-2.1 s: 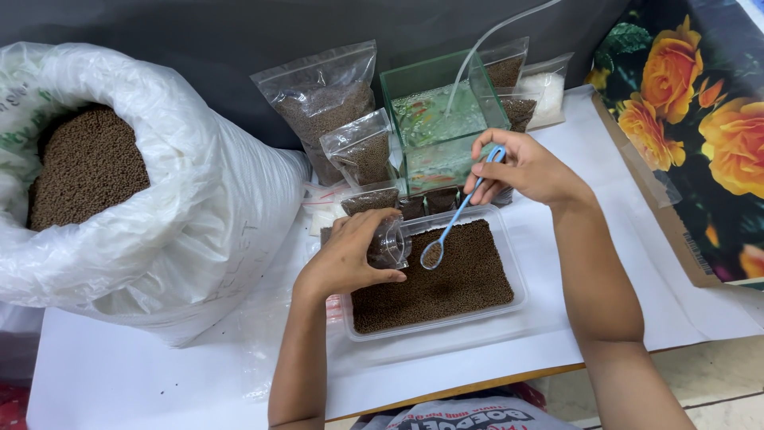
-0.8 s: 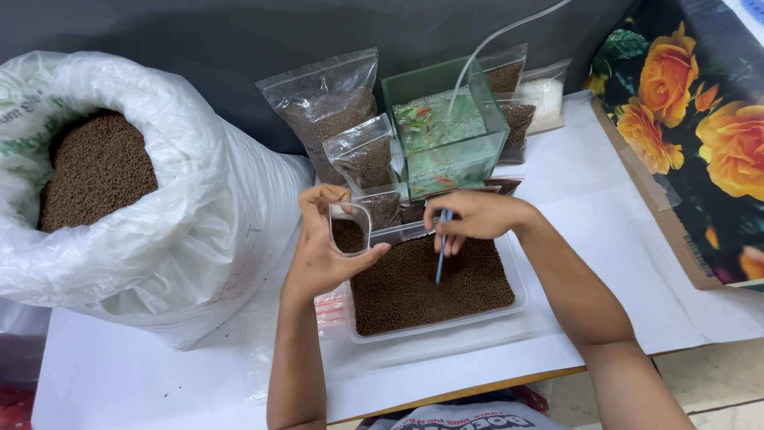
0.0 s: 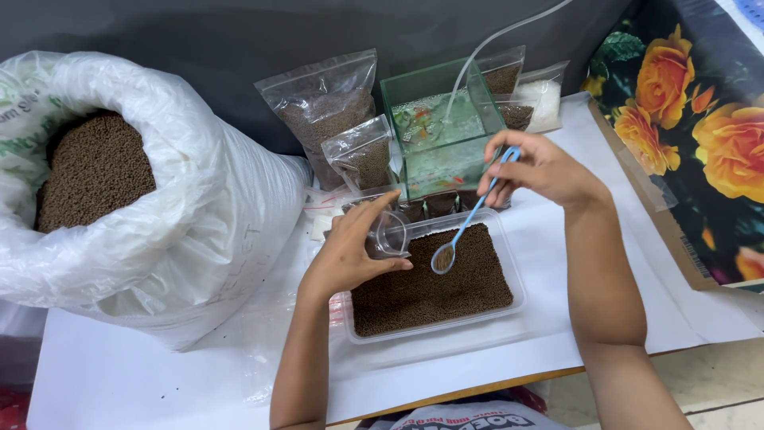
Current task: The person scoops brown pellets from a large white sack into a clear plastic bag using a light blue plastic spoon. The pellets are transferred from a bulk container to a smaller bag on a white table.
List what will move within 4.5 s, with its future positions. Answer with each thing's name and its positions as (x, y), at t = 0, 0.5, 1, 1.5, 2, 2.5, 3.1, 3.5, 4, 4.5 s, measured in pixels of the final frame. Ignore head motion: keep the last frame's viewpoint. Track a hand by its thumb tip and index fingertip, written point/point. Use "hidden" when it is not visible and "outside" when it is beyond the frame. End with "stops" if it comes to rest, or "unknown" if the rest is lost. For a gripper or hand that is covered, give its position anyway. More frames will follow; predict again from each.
light blue plastic spoon: (476, 209) (443, 196) (475, 201) (446, 211) (433, 247) (449, 241) (439, 194) (460, 178) (458, 220) (445, 247)
left hand: (404, 275)/(399, 195) (408, 274)/(400, 191) (395, 266)/(373, 180) (397, 276)/(384, 188) (405, 265)/(392, 196) (394, 289)/(390, 201) (393, 279)/(392, 207) (394, 274)/(388, 200) stops
right hand: (489, 171)/(479, 163) (469, 185)/(460, 176) (482, 161)/(480, 139) (444, 193)/(443, 181) (430, 229)/(413, 213) (446, 203)/(431, 190) (465, 160)/(457, 144) (489, 147)/(494, 116) (454, 195)/(446, 178) (435, 221)/(424, 214)

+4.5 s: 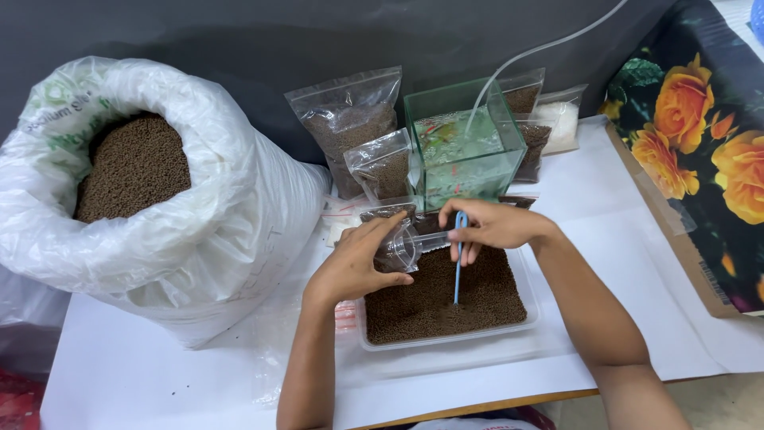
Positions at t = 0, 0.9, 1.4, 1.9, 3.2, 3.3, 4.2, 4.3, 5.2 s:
light blue plastic spoon: (458, 263) (467, 210) (475, 199) (473, 235) (450, 214) (466, 208) (464, 206) (478, 203) (425, 254)
small clear zip bag: (394, 248) (393, 251) (393, 249) (392, 247) (393, 255) (393, 256) (384, 251) (371, 248) (337, 237)
left hand: (411, 287)/(408, 211) (409, 290)/(410, 220) (407, 285)/(408, 216) (405, 283)/(408, 209) (408, 288)/(410, 214) (408, 290)/(409, 215) (401, 279)/(403, 210) (393, 277)/(392, 205) (353, 237)/(334, 171)
right hand: (449, 237)/(439, 229) (484, 173)/(480, 156) (500, 191)/(502, 166) (475, 209)/(466, 202) (469, 201)/(467, 175) (481, 197)/(487, 167) (485, 194)/(491, 168) (513, 177)/(529, 152) (427, 234)/(417, 226)

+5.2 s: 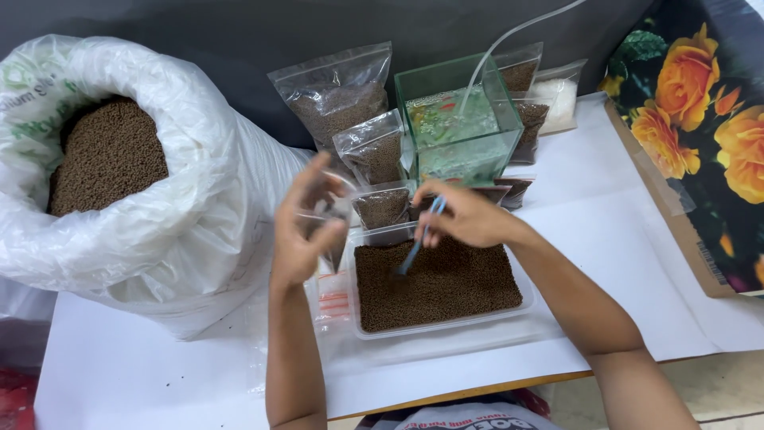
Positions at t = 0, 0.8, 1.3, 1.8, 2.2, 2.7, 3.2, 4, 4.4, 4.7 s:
light blue plastic spoon: (420, 238) (465, 218) (441, 198) (480, 177) (467, 203) (441, 244) (463, 213) (490, 158) (478, 210) (467, 210)
small clear zip bag: (328, 222) (377, 235) (380, 236) (377, 235) (378, 233) (380, 235) (378, 236) (378, 228) (379, 223) (381, 222)
left hand: (344, 222)/(323, 153) (396, 276)/(396, 195) (399, 278)/(397, 199) (395, 269)/(391, 203) (398, 266)/(391, 205) (400, 271)/(391, 206) (398, 274)/(390, 205) (401, 266)/(388, 195) (403, 254)/(392, 185) (404, 256)/(394, 185)
right hand: (421, 217)/(411, 209) (481, 176)/(464, 157) (463, 169)/(454, 152) (511, 152)/(521, 123) (471, 176)/(463, 182) (439, 213)/(427, 210) (483, 161)/(468, 152) (534, 117)/(528, 110) (472, 184)/(464, 186) (464, 174)/(453, 171)

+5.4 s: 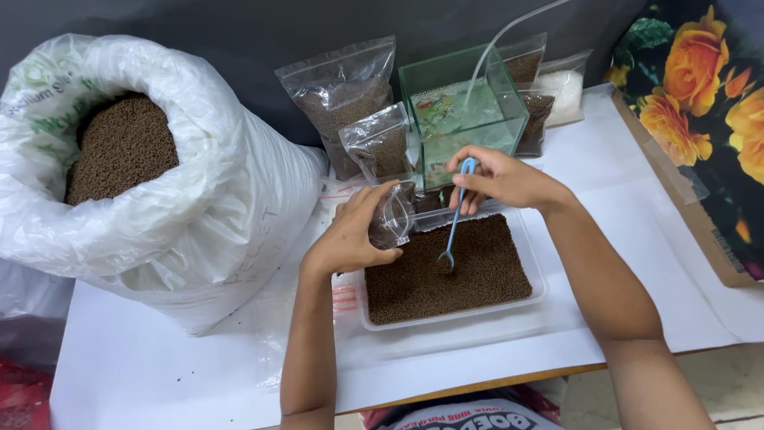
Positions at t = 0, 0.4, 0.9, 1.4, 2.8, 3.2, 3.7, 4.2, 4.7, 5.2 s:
light blue plastic spoon: (456, 215) (452, 200) (444, 241) (456, 238) (453, 229) (455, 244) (479, 198) (452, 192) (454, 233) (461, 236)
small clear zip bag: (388, 220) (383, 220) (385, 224) (387, 223) (388, 229) (391, 230) (390, 233) (391, 236) (391, 231) (390, 228)
left hand: (398, 260)/(397, 188) (397, 250)/(392, 185) (412, 257)/(405, 194) (413, 264)/(408, 191) stops
right hand: (456, 178)/(446, 177) (451, 170)/(447, 182) (441, 218)/(435, 220) (457, 201)/(446, 192) (455, 199)/(448, 198) (454, 218)/(443, 215) (497, 163)/(493, 148) (478, 176)/(479, 154) (457, 209)/(449, 209) (464, 201)/(456, 197)

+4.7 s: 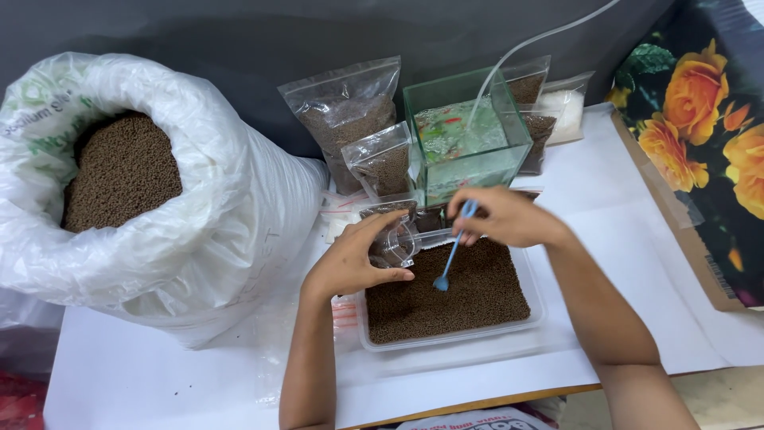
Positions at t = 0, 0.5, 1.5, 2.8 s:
light blue plastic spoon: (455, 246) (462, 250) (489, 193) (466, 203)
right hand: (458, 223)/(450, 221) (465, 215)/(457, 209) (512, 170)/(514, 149) (491, 177)/(487, 163)

